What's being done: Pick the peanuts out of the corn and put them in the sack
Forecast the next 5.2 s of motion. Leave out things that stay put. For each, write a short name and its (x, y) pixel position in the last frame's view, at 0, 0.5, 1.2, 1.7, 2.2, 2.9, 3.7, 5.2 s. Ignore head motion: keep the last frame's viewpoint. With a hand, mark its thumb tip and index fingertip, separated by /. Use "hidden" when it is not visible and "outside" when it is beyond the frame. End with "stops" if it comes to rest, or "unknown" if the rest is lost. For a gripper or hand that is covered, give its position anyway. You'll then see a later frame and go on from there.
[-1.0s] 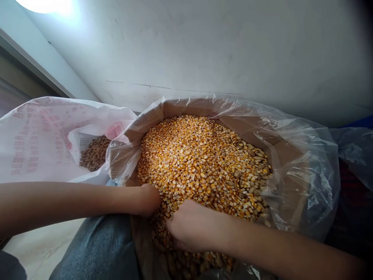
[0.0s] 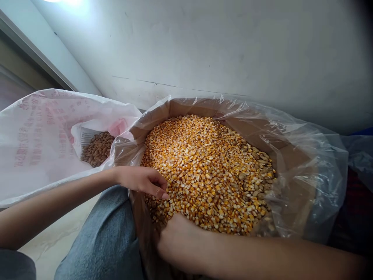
handful of peanuts: (185, 222) (177, 233) hidden hidden hidden hidden hidden hidden
left hand: (169, 197)/(159, 200) (169, 192)/(172, 195) outside (196, 239)/(193, 237) outside (200, 270)/(214, 264) (196, 212)/(208, 210) (65, 169)/(71, 157)
right hand: (167, 254)/(167, 254) (173, 246)/(172, 242) (223, 216)/(226, 223) (226, 273)/(232, 272) (230, 254)/(240, 255) (268, 242)/(264, 237) (293, 238)/(279, 231) (103, 136)/(106, 122)

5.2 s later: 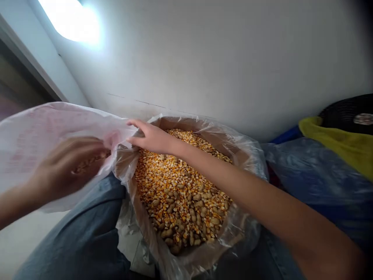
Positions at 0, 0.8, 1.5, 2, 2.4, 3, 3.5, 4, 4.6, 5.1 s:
left hand: (104, 161)/(114, 151) (185, 243)/(199, 234) (197, 225)/(206, 224) (196, 244)/(206, 250) (199, 212)/(208, 209) (200, 239)/(210, 242) (201, 207)/(208, 208) (198, 214)/(206, 224) (179, 147)/(176, 142) (182, 143)/(183, 139)
right hand: (133, 139)/(129, 131) (218, 177)/(212, 174) (219, 177)/(212, 174) (221, 173)/(215, 172) (216, 178)/(210, 177) (224, 167)/(218, 168) (228, 167)/(221, 167) (219, 172)/(213, 172) (194, 162)/(193, 151) (192, 154)/(193, 150)

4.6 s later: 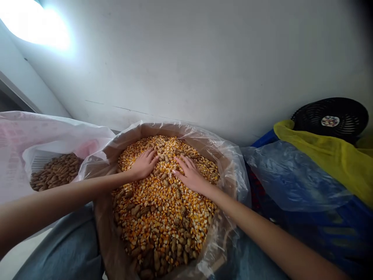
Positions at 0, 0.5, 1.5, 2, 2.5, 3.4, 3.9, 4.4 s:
handful of peanuts: hidden hidden hidden (147, 140) (147, 141) (145, 144) (149, 151) hidden
left hand: (159, 155)/(158, 149) (163, 150)/(165, 146) (167, 154)/(166, 154) (150, 132)/(150, 139) (156, 149)/(154, 150) (147, 135)/(149, 139) (158, 140)/(152, 149) (159, 177)/(157, 173)
right hand: (174, 171)/(175, 158) (173, 161)/(175, 157) (170, 153)/(172, 152) (183, 163)/(190, 164) (201, 143)/(201, 148) (199, 142)/(197, 146) (192, 147)/(194, 153) (189, 157)/(189, 160)

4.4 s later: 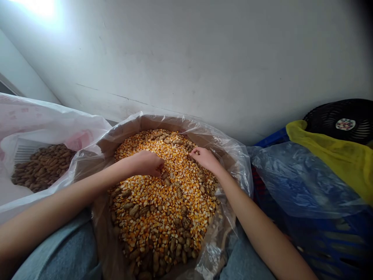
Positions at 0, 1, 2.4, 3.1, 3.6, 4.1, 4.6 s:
handful of peanuts: hidden hidden hidden (211, 148) (205, 148) (198, 149) (192, 149)
left hand: (160, 175)/(158, 171) (172, 169)/(168, 170) (170, 191)/(169, 190) (153, 140)/(158, 140) (170, 137)/(167, 142) (177, 139)/(171, 140) (64, 148)/(72, 149)
right hand: (192, 154)/(192, 157) (195, 146)/(197, 151) (203, 166)/(199, 163) (209, 140)/(205, 137) (197, 151)/(196, 150) (195, 152)/(197, 154) (185, 140)/(187, 141)

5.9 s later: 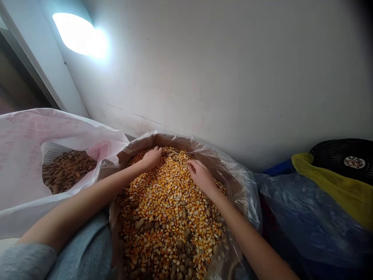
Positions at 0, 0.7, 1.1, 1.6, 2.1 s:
left hand: (162, 155)/(163, 152) (151, 144)/(157, 144) (160, 154)/(155, 155) (155, 142)/(152, 146) (152, 136)/(152, 141)
right hand: (190, 166)/(185, 163) (174, 146)/(172, 149) (174, 147)/(174, 149) (173, 155)/(175, 153) (182, 144)/(180, 143)

